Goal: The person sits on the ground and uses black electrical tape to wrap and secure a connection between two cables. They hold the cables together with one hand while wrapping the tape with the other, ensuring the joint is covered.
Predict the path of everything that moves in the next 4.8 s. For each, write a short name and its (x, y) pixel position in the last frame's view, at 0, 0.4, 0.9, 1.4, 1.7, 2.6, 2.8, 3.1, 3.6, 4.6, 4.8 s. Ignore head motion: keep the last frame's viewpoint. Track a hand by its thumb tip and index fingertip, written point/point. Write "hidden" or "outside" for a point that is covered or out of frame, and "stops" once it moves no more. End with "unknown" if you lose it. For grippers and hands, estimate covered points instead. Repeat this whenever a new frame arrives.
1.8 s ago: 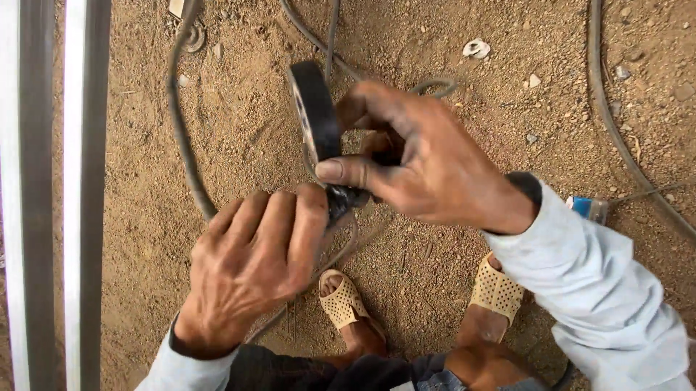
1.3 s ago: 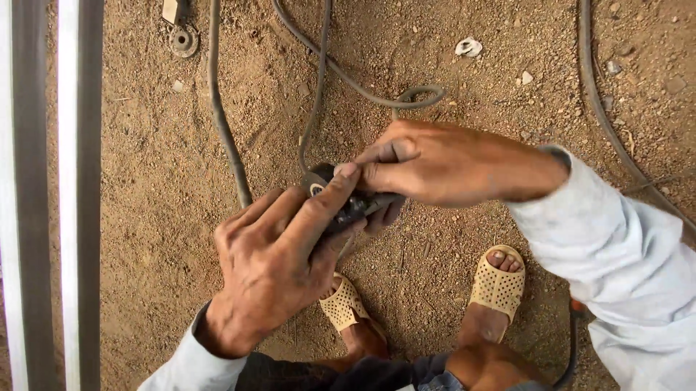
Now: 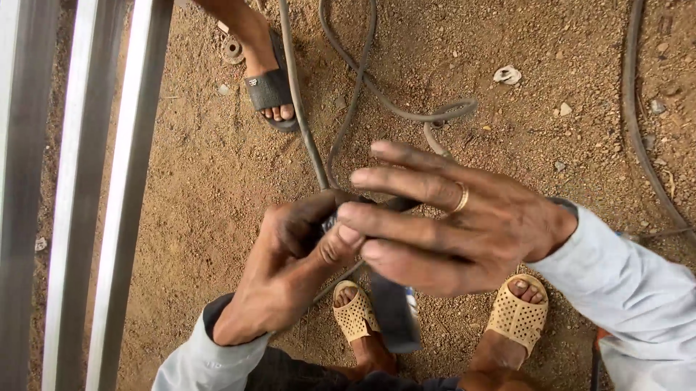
roll of black electrical tape: (395, 307) (425, 264) (394, 195) (360, 148) (362, 151) (340, 181) (342, 187) (381, 203) (357, 163) (358, 156) (343, 167)
grey cables with taped joint: (335, 220) (356, 230) (352, 236) (355, 213) (367, 204) (326, 168) (319, 171) (320, 183) (342, 195) (360, 204) (363, 211)
left hand: (358, 232)/(372, 239) (376, 250)/(373, 262) (372, 252)/(357, 246) (351, 209)/(344, 184) (361, 217)/(374, 193) (331, 195)/(330, 143) (323, 189)/(330, 148) (334, 202)/(343, 186) (356, 209)/(336, 180) (377, 205)/(340, 203) (383, 213)/(366, 167)
right hand: (382, 254)/(369, 248) (400, 239)/(404, 178) (383, 253)/(360, 150) (378, 208)/(374, 207) (382, 209)/(396, 221) (394, 208)/(405, 181) (323, 222)/(345, 178) (375, 213)/(377, 192) (333, 162)/(363, 156) (288, 117)/(319, 117) (285, 88)/(329, 129)

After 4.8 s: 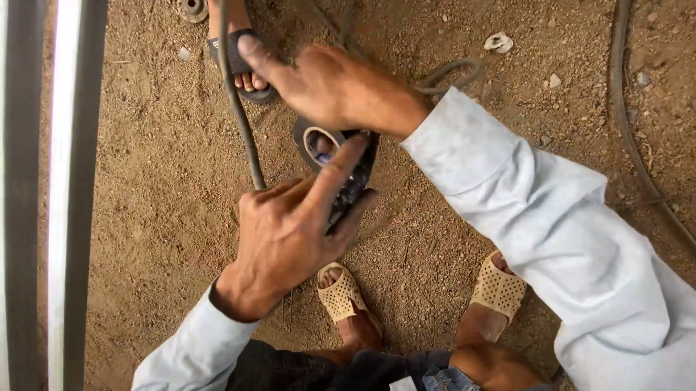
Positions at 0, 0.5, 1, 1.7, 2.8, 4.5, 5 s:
roll of black electrical tape: (324, 144) (368, 205) (356, 194) (337, 180) (354, 219) (290, 227) (368, 257)
grey cables with taped joint: (348, 193) (319, 182) (339, 149) (351, 226) (395, 246) (356, 205) (379, 243)
left hand: (369, 195)/(351, 144) (332, 197)/(322, 177) (359, 208)/(343, 198) (333, 166)/(329, 149) (359, 233)/(361, 184) (291, 227)/(262, 214) (405, 202)/(371, 222)
right hand: (253, 47)/(306, 99) (364, 185)/(348, 170) (368, 168)/(369, 158) (380, 231)/(372, 218) (386, 266)/(396, 254) (364, 219)/(358, 189) (378, 262)/(370, 227)

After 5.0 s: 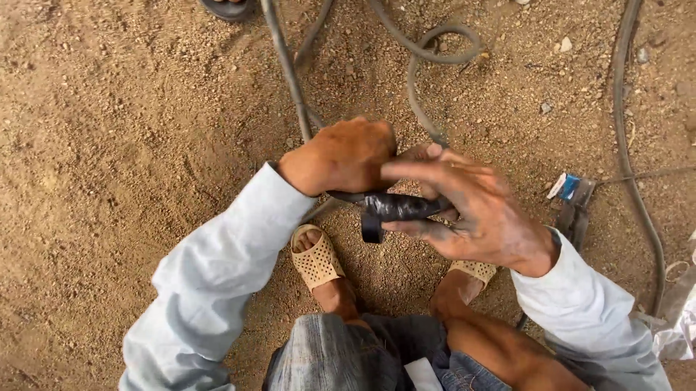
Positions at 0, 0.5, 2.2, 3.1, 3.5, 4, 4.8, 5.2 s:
roll of black electrical tape: (372, 222) (400, 119) (388, 198) (346, 178) (387, 107) (397, 86) (451, 191) (455, 181)
grey cables with taped joint: (398, 206) (438, 161) (419, 184) (411, 180) (415, 199) (424, 162) (503, 177) (493, 162)
left hand: (421, 162)/(378, 182) (416, 193)/(369, 145) (301, 189)/(311, 173) (343, 169)/(320, 130) (382, 100)/(374, 122) (424, 74)/(407, 65) (429, 183)/(427, 159) (423, 173)/(427, 155)
right hand: (393, 228)/(391, 186) (433, 184)/(428, 142) (418, 207)/(424, 183) (408, 194)/(412, 168) (412, 227)/(419, 183) (412, 165)/(415, 147) (482, 204)/(468, 161) (463, 161)/(475, 167)

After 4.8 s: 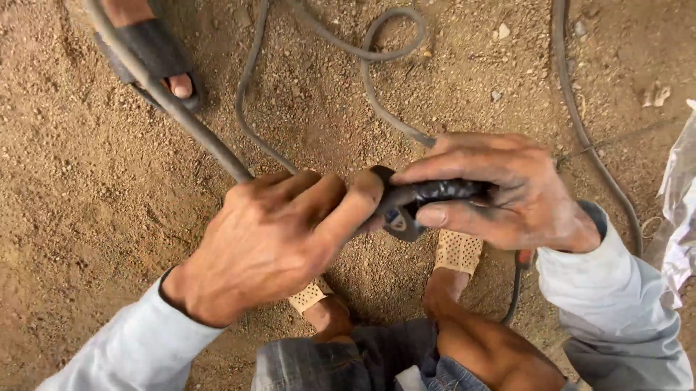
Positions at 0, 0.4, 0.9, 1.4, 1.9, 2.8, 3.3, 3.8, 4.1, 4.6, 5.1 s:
roll of black electrical tape: (394, 212) (392, 205) (384, 170) (345, 245) (348, 184) (331, 210) (455, 211) (342, 210) (369, 239) (353, 183) (334, 205)
grey cables with taped joint: (440, 190) (424, 180) (434, 219) (377, 192) (398, 240) (357, 172) (379, 181) (359, 170) (357, 174) (401, 228) (361, 145)
left hand: (369, 209)/(363, 185) (353, 207)/(357, 184) (387, 220)/(368, 214) (324, 210)/(339, 186) (361, 255)/(354, 200) (313, 203)/(317, 171) (340, 209)/(345, 191) (325, 200)/(320, 169) (333, 204)/(333, 196) (358, 229)/(394, 210) (331, 176)/(337, 158)
right hand: (427, 218)/(406, 177) (403, 176)/(408, 187) (405, 180)/(397, 178) (359, 223)/(358, 187) (345, 201)/(344, 204) (385, 181)/(394, 139) (452, 244)/(452, 152) (371, 200)/(381, 187) (355, 234)/(373, 191) (344, 188)/(346, 201) (341, 177)/(355, 213)

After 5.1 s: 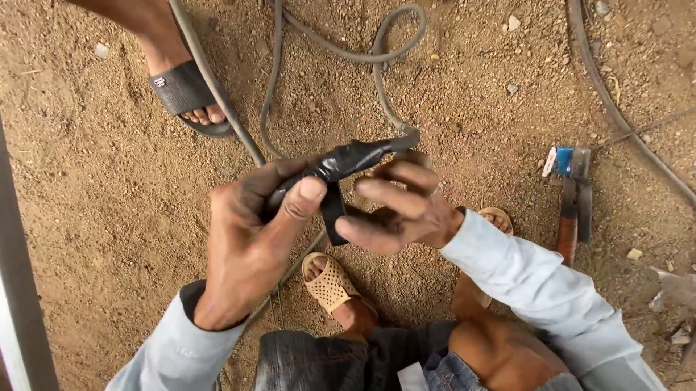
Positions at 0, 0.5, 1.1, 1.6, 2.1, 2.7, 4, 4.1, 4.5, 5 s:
roll of black electrical tape: (335, 215) (311, 210) (352, 213) (347, 227) (321, 215) (251, 197) hidden hidden hidden (359, 193)
grey cables with taped joint: (346, 161) (316, 170) (311, 189) (340, 197) (323, 181) (330, 217) (359, 217) (363, 216) (360, 197) (389, 163)
left hand: (316, 190)/(330, 173) (291, 201)/(300, 169) (314, 200)/(322, 172) (339, 217)/(326, 203) (321, 220)/(292, 208) (269, 199)/(244, 214) (328, 242)/(339, 215) (329, 241)/(339, 215) (343, 215)/(318, 176) (381, 175)/(355, 162)
right hand: (345, 188)/(348, 221) (327, 210)/(300, 232) (321, 193)/(321, 205) (357, 224)/(331, 174) (324, 213)/(308, 178) (316, 235)/(306, 223) (348, 233)/(362, 213) (349, 234)/(364, 212) (349, 221)/(323, 169) (373, 177)/(350, 159)

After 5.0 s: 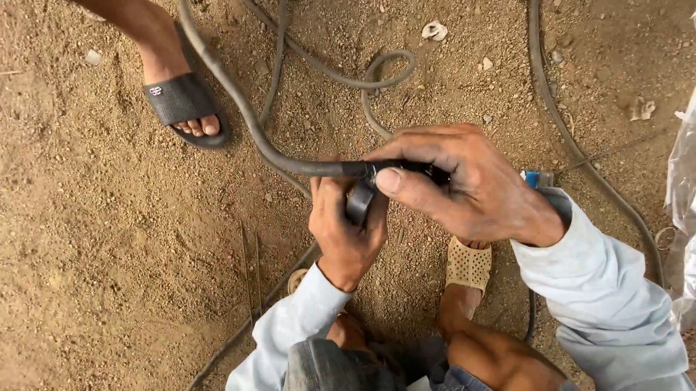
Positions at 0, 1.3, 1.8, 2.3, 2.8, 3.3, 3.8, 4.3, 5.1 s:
roll of black electrical tape: (360, 203) (320, 221) (335, 204) (329, 164) (353, 215) (267, 180) (252, 182) (245, 196) (236, 180)
grey cables with taped joint: (400, 169) (362, 180) (366, 216) (379, 200) (378, 161) (353, 119) (349, 116) (348, 136) (367, 131)
left hand: (380, 187)/(358, 173) (321, 220)/(340, 215) (358, 257)/(302, 181) (362, 166)/(312, 122) (365, 209)/(371, 150) (288, 189)/(297, 136) (252, 169)/(250, 150) (253, 188)/(250, 168) (245, 95)/(263, 112)
right hand: (387, 180)/(362, 166) (361, 191)/(338, 162) (352, 234)/(368, 216) (363, 215)/(381, 198) (356, 201)/(352, 177) (368, 142)/(360, 97) (370, 102)/(392, 92) (388, 127)/(384, 100) (388, 128)/(383, 101)

